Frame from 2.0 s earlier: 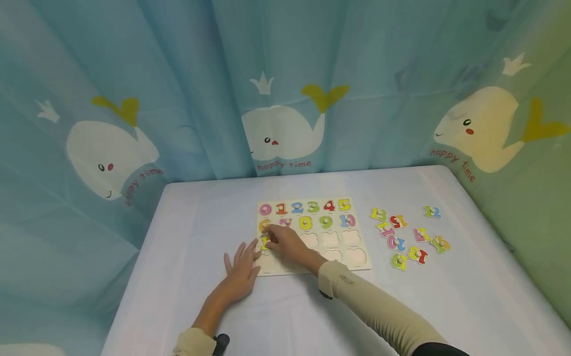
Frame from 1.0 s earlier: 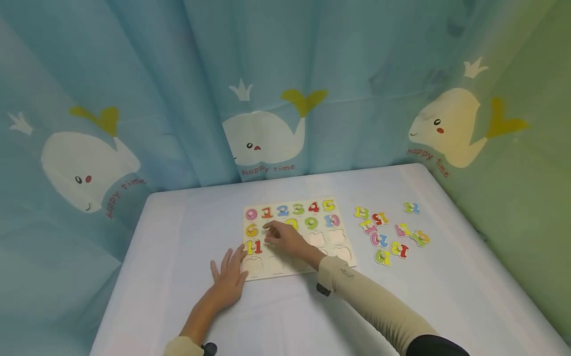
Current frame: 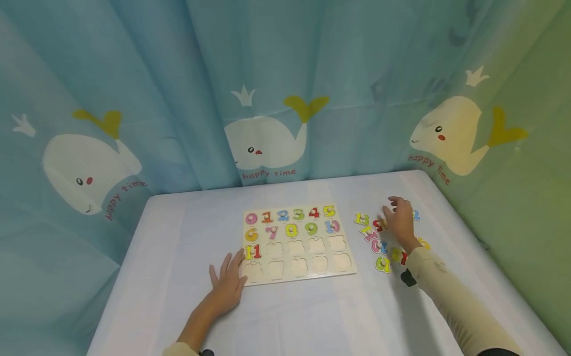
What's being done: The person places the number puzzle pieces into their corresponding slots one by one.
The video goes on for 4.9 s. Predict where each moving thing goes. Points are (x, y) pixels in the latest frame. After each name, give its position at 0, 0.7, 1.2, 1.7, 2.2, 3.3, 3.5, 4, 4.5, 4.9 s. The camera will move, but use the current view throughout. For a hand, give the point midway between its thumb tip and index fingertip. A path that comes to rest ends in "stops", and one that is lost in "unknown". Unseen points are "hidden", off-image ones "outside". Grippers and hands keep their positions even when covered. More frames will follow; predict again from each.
green and blue number 12 piece: (416, 215) (411, 213) (372, 207) (314, 225) (281, 248) (274, 249) stops
right hand: (388, 203) (415, 209) (374, 202) (314, 222) (279, 248) (274, 243) (282, 242) (327, 230) (365, 215) (354, 212)

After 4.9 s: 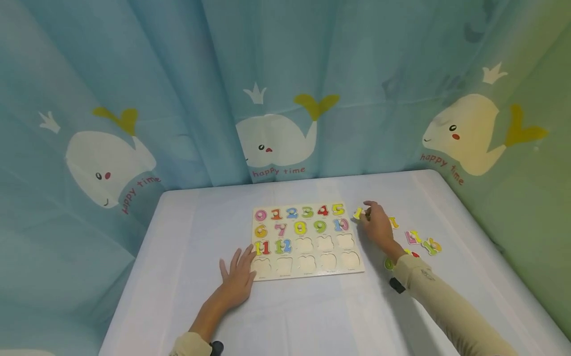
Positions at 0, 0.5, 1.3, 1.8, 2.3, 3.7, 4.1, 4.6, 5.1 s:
yellow and green number 13 piece: (361, 214) (311, 243) (304, 244) stops
pink and yellow number 14 piece: (378, 233) (378, 233) (378, 233) (378, 233) hidden (324, 243) stops
right hand: (363, 211) (311, 239) (301, 240) (323, 234) (372, 220) (326, 236) (324, 241) (320, 236) (334, 228)

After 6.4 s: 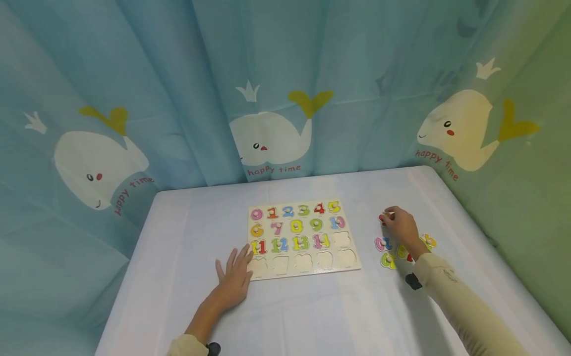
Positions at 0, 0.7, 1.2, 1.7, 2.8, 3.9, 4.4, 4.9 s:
orange and red number 15 piece: (385, 218) (346, 237) stops
right hand: (385, 215) (345, 235) (340, 237) (342, 233) (430, 227) (403, 250) (432, 228) (427, 238)

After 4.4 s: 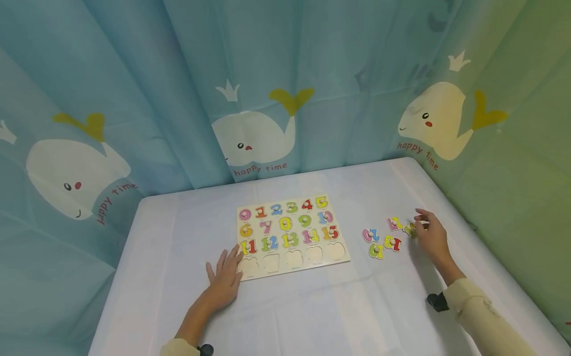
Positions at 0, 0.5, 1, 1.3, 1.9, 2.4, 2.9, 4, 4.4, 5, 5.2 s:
green and orange number 16 piece: (410, 229) (408, 230) (369, 232) (316, 240) (268, 259) (255, 263) (249, 261) stops
right hand: (416, 217) (412, 227) (369, 229) (315, 240) (265, 257) (248, 260) (244, 261) (308, 241) (382, 234) (396, 235) (396, 234)

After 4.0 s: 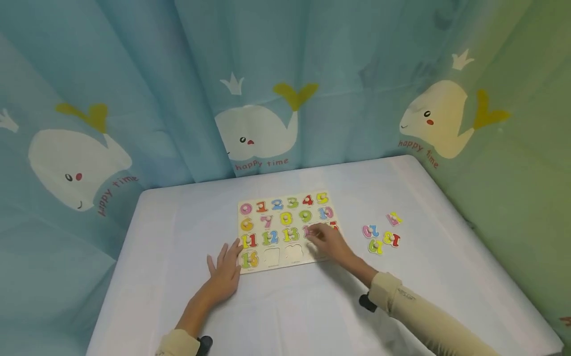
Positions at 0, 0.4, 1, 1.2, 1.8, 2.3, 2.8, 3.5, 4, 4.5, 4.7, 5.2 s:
yellow and pink number 17 piece: (394, 219) (394, 219) (394, 219) (394, 219) (393, 216) (388, 217) (337, 229) (277, 255) (271, 255) stops
right hand: (308, 236) (382, 231) (395, 232) (395, 231) (392, 215) (389, 212) (336, 222) (275, 245) (267, 247) (292, 233) (316, 229) (364, 219)

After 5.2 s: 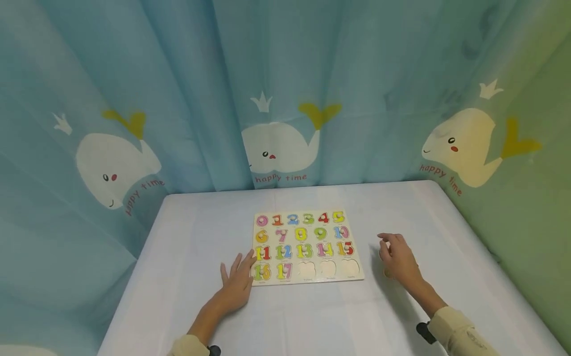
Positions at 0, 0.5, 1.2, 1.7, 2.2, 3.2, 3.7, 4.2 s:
red and yellow number 18 piece: (409, 263) (409, 263) (406, 263) (406, 262) (405, 261) (405, 259) (312, 267) (307, 267)
right hand: (381, 240) (414, 244) (405, 256) (404, 263) (391, 268) (402, 257) (312, 264) (305, 264)

